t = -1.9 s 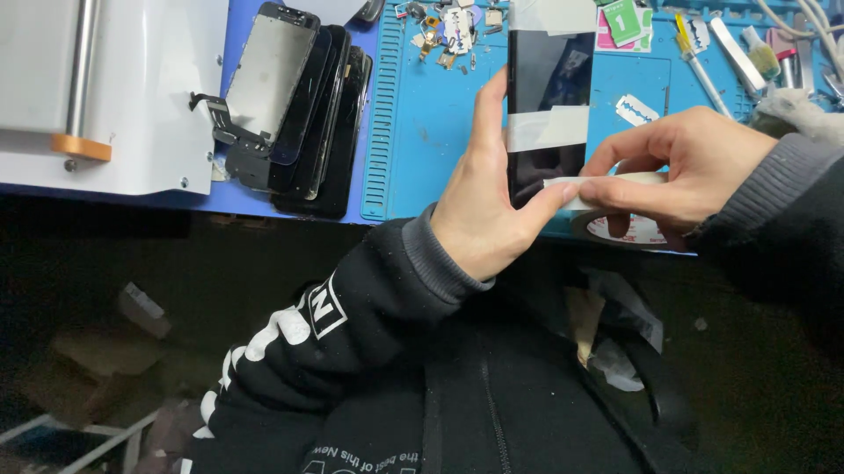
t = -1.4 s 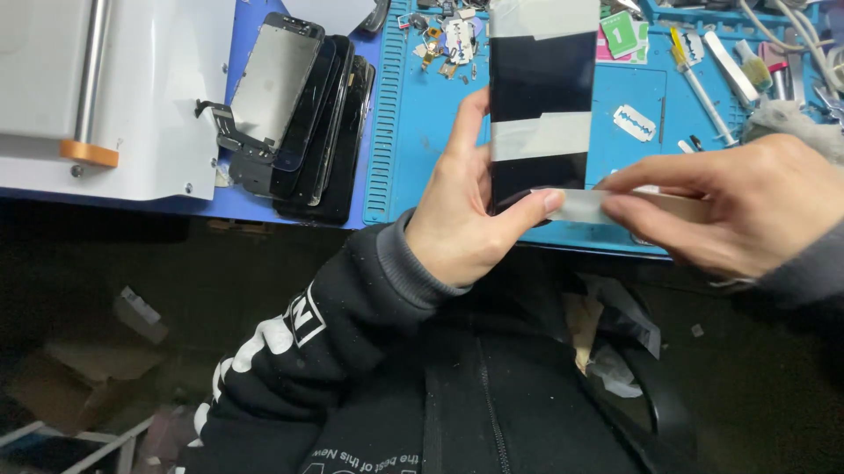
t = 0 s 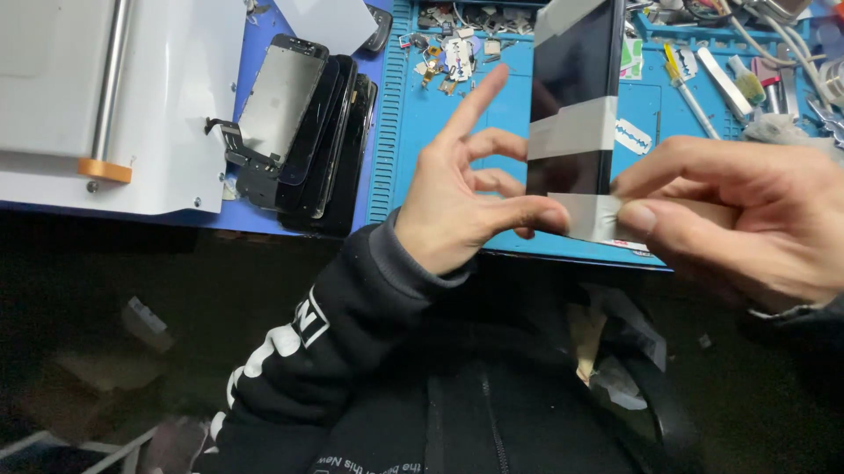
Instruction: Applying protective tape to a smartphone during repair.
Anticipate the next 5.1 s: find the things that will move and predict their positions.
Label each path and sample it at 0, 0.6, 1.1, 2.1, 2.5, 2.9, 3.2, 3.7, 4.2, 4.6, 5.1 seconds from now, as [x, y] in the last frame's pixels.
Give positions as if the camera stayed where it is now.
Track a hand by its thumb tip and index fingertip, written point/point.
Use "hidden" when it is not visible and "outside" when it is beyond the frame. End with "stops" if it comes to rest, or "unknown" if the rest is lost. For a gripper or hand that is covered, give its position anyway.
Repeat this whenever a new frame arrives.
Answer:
black taped smartphone: [575, 116] [571, 113] [531, 126] [514, 129] [509, 118] [524, 128] [550, 112] [546, 112] [528, 123] [502, 128] [502, 131]
roll of masking tape: [675, 219] [635, 222] [664, 239] [658, 185] [658, 177] [686, 205] [677, 205] [620, 211] [614, 211] [670, 187] [651, 174]
left hand: [558, 217]/[522, 78] [573, 245]/[580, 125] [560, 266]/[581, 138] [562, 225]/[577, 152] [569, 204]/[578, 146] [545, 240]/[568, 169] [535, 221]/[524, 103] [564, 243]/[546, 92] [557, 257]/[569, 106] [543, 265]/[557, 120] [541, 246]/[558, 145]
right hand: [642, 217]/[621, 206] [602, 248]/[582, 214] [643, 268]/[615, 229] [606, 202]/[607, 182] [607, 189]/[617, 165] [627, 219]/[613, 210] [626, 211]/[615, 208] [579, 240]/[569, 197] [590, 270]/[555, 235] [625, 223]/[607, 195] [596, 192]/[614, 169]

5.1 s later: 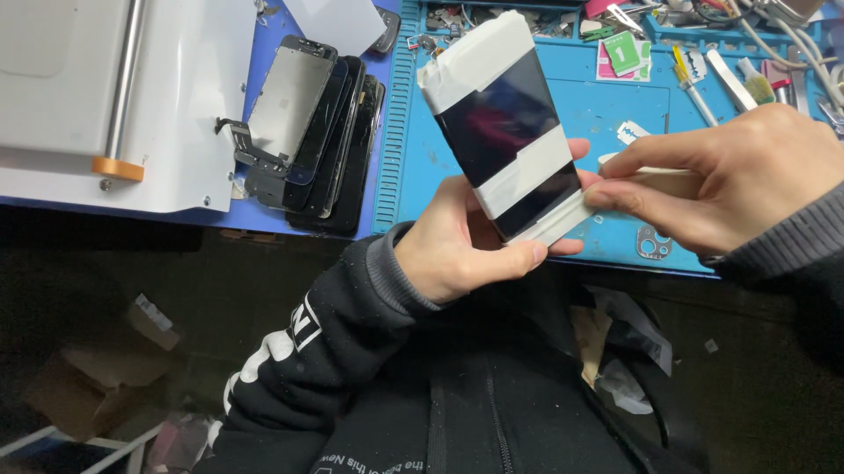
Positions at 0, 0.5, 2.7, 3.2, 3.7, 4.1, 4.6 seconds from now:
black taped smartphone: [508, 134] [494, 121] [489, 144] [566, 185] [548, 193] [548, 210] [552, 209]
roll of masking tape: [654, 178] [646, 203] hidden hidden hidden hidden hidden
left hand: [545, 248]/[562, 148] [562, 221]/[567, 188] [553, 213]/[538, 201] [596, 254]/[603, 230] [573, 283]/[566, 277] [574, 285]/[575, 276] [578, 288]/[579, 275]
right hand: [600, 195]/[618, 173] [584, 221]/[584, 192] unknown

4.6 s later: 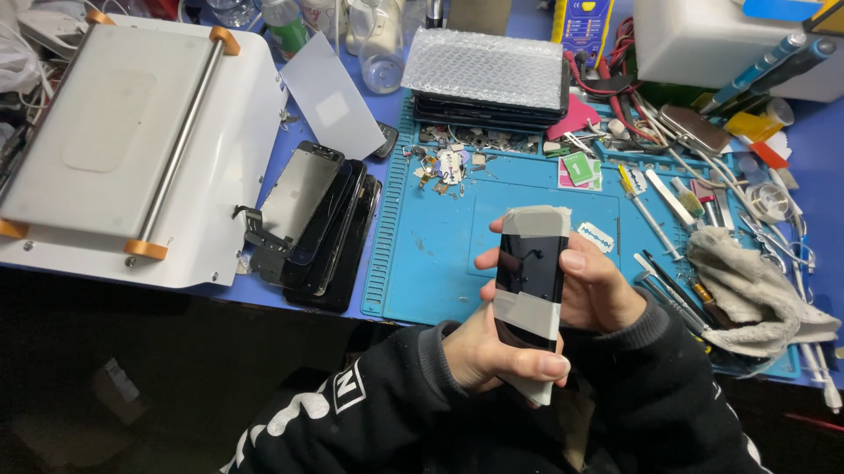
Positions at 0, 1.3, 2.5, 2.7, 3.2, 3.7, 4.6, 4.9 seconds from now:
black taped smartphone: [530, 298] [535, 299] [554, 289] [553, 290] [554, 292] [543, 279] [548, 284] [551, 285]
left hand: [556, 367]/[556, 356] [563, 371]/[562, 343] [586, 365]/[583, 314] [587, 362]/[583, 312] [588, 365]/[584, 311] [579, 351]/[578, 287] [571, 371]/[567, 325] [561, 373]/[563, 309]
right hand: [569, 256]/[497, 225] [575, 261]/[501, 227] [610, 260]/[521, 228] [610, 259]/[521, 228] [610, 261]/[521, 230] [583, 253]/[513, 207] [599, 223]/[509, 206] [628, 226]/[530, 205]

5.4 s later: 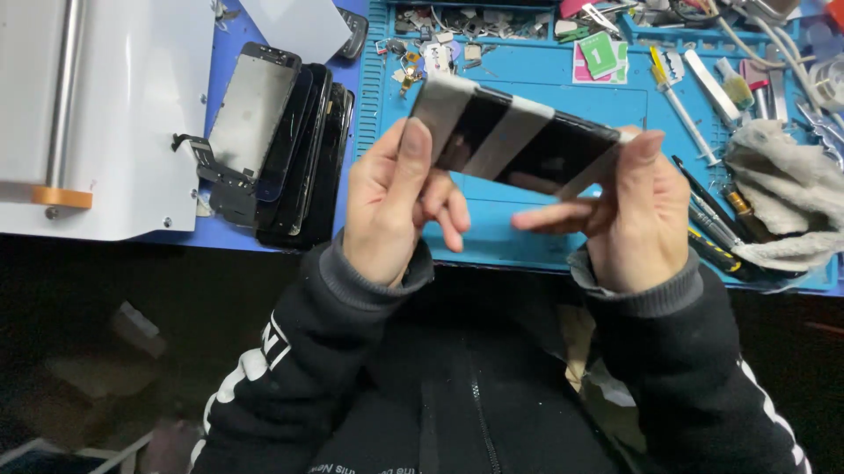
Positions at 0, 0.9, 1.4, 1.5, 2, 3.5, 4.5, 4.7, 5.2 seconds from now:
black taped smartphone: [517, 140] [450, 187] [423, 181] [431, 184] [427, 189] [447, 184] [439, 171] [482, 206] [488, 212]
left hand: [419, 137]/[454, 163] [438, 131]/[427, 137] [401, 121]/[399, 122] [408, 123]/[412, 131] [404, 126]/[408, 137] [423, 124]/[417, 133] [411, 103]/[407, 110] [468, 130]/[446, 130] [475, 139]/[452, 138]
right hand: [649, 140]/[568, 140] [519, 214]/[533, 238] [507, 235]/[496, 220] [509, 233]/[505, 226] [510, 239]/[503, 231] [503, 200]/[518, 215] [504, 203]/[506, 209] [517, 172]/[543, 212] [519, 176]/[542, 216]

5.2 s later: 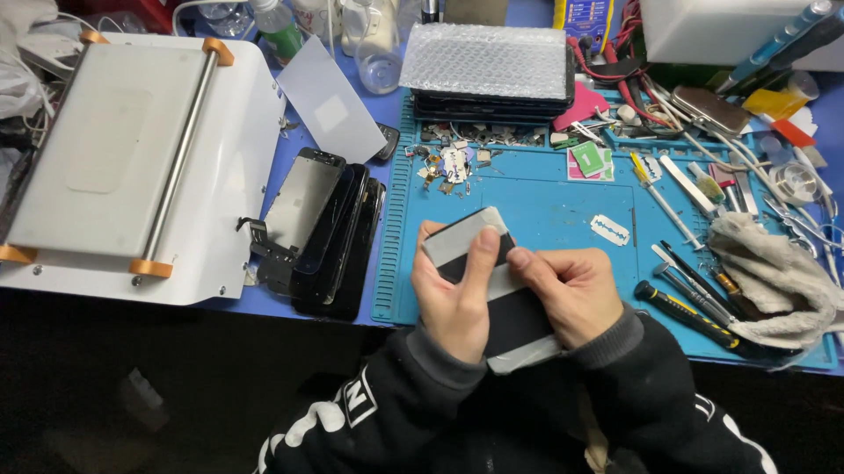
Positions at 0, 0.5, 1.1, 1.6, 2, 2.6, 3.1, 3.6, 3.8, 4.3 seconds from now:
black taped smartphone: [494, 290] [480, 280] [473, 276] [473, 269] [468, 265] [464, 261] [462, 258] [456, 261] [495, 284] [481, 273]
left hand: [482, 231]/[464, 230] [468, 229]/[453, 234] [465, 229]/[450, 233] [465, 221]/[451, 225] [454, 214]/[444, 221] [447, 206]/[437, 197] [445, 203]/[439, 198] [441, 205]/[433, 200] [483, 223]/[466, 222] [469, 222]/[453, 216]
right hand: [519, 260]/[541, 294] [525, 277]/[536, 302] [514, 288]/[529, 301] [523, 274]/[537, 293] [517, 293]/[528, 291] [512, 284]/[513, 282] [516, 285]/[513, 282] [519, 291]/[515, 286] [527, 268]/[548, 293] [517, 266]/[543, 293]

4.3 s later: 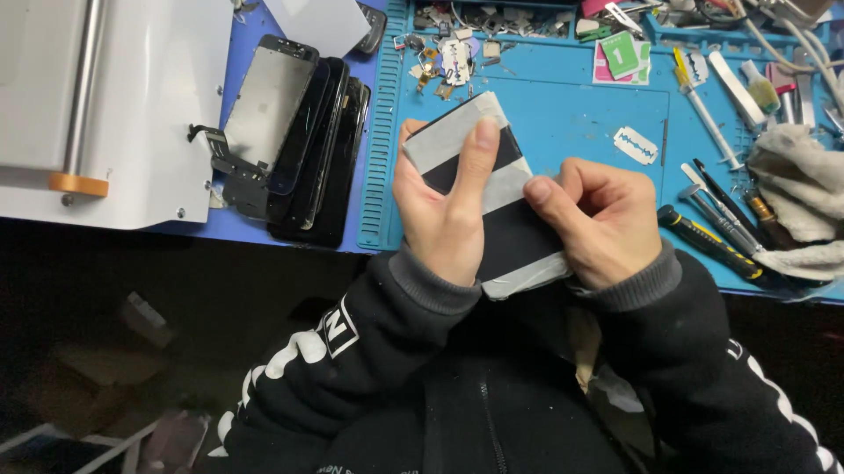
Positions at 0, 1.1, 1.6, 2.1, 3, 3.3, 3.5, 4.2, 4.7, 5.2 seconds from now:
black taped smartphone: [491, 195] [481, 191] [489, 184] [498, 189] [502, 203] [460, 172] [493, 192] stops
left hand: [480, 128]/[460, 121] [468, 122]/[460, 135] [477, 112]/[466, 120] [485, 109]/[459, 111] [490, 126]/[464, 117] [443, 101]/[429, 91] [485, 117]/[460, 117] [492, 121]/[470, 121] [489, 122]/[464, 113] [480, 116]/[458, 116]
right hand: [535, 187]/[562, 219] [537, 190]/[559, 225] [538, 182]/[571, 223] [538, 185]/[568, 218] [537, 183]/[564, 217] [532, 210]/[526, 204] [542, 183]/[554, 210] [537, 193]/[556, 212] [541, 200]/[565, 219] [548, 187]/[565, 212]

